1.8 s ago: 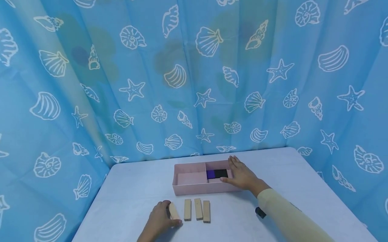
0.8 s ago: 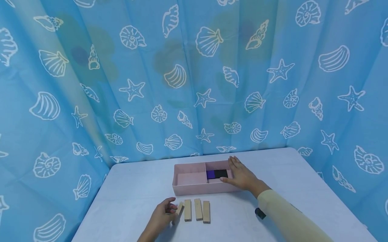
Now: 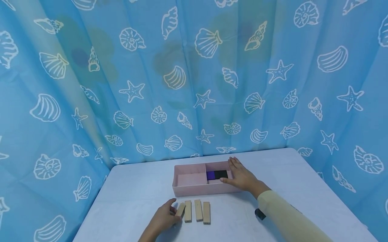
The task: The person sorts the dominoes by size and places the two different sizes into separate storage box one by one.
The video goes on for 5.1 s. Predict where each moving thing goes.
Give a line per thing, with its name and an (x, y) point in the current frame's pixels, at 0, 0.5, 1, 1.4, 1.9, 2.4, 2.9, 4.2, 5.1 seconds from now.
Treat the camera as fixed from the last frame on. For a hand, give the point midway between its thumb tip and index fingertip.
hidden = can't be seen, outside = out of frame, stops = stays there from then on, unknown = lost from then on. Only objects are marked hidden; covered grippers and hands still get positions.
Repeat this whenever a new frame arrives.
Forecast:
wooden domino block: (179, 212) (177, 209) (178, 205) (177, 197) (176, 191) (176, 184) (177, 176) (193, 170) (200, 174)
left hand: (182, 205) (179, 201) (181, 197) (180, 188) (179, 182) (180, 176) (181, 170) (196, 165) (201, 171)

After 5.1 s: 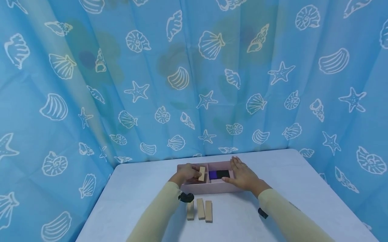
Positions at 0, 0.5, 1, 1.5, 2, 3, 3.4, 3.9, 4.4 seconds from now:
left hand: (204, 170) (205, 173) (206, 174) (207, 176) (206, 175) (203, 172) (201, 171) (198, 172) (196, 181)

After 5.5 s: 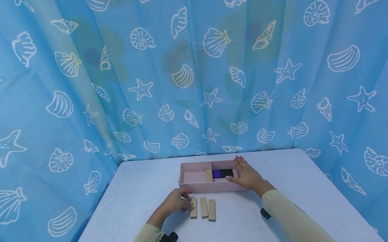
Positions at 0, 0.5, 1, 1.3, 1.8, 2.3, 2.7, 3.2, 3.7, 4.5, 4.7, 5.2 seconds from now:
wooden domino block: (193, 208) (193, 208) (193, 208) (192, 207) (192, 205) (191, 199) (191, 191) (192, 183) (195, 176) (198, 170) (197, 170) (201, 172)
left hand: (196, 195) (197, 200) (198, 202) (197, 201) (196, 199) (195, 193) (195, 185) (196, 178) (198, 172) (202, 167) (202, 167) (205, 169)

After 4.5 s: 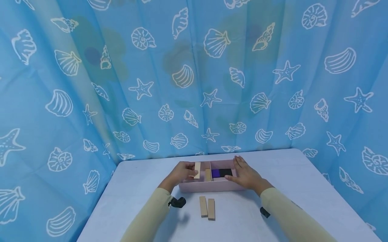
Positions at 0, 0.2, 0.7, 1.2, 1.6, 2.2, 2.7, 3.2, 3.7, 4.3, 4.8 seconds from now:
wooden domino block: (197, 170) (197, 170) (201, 171) (202, 173) stops
left hand: (201, 167) (201, 166) (204, 168) (205, 170) (204, 171) (205, 173) (206, 173) (206, 174) (205, 172) (205, 169) (206, 167)

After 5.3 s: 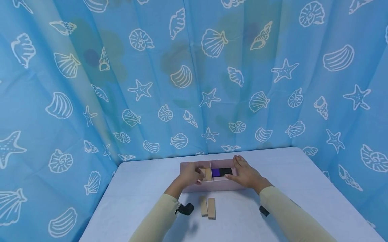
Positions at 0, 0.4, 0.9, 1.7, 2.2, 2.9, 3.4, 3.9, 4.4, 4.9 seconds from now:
wooden domino block: (204, 206) (204, 206) (204, 206) (204, 206) (204, 206) (203, 206) (204, 205) (205, 204) (205, 204) (203, 198)
left hand: (207, 169) (207, 175) (205, 181) (207, 192) (205, 197) (207, 202) (207, 201) (207, 196) (208, 196) (207, 193)

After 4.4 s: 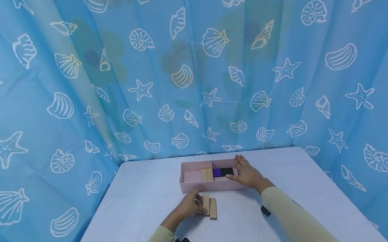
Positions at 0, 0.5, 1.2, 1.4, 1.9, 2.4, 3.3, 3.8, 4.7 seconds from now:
wooden domino block: (206, 204) (204, 198) (198, 182) (197, 180) (194, 173) (193, 169) (199, 171) (198, 173) (198, 175)
left hand: (209, 196) (208, 193) (202, 178) (201, 176) (198, 170) (197, 165) (202, 167) (201, 169) (201, 174)

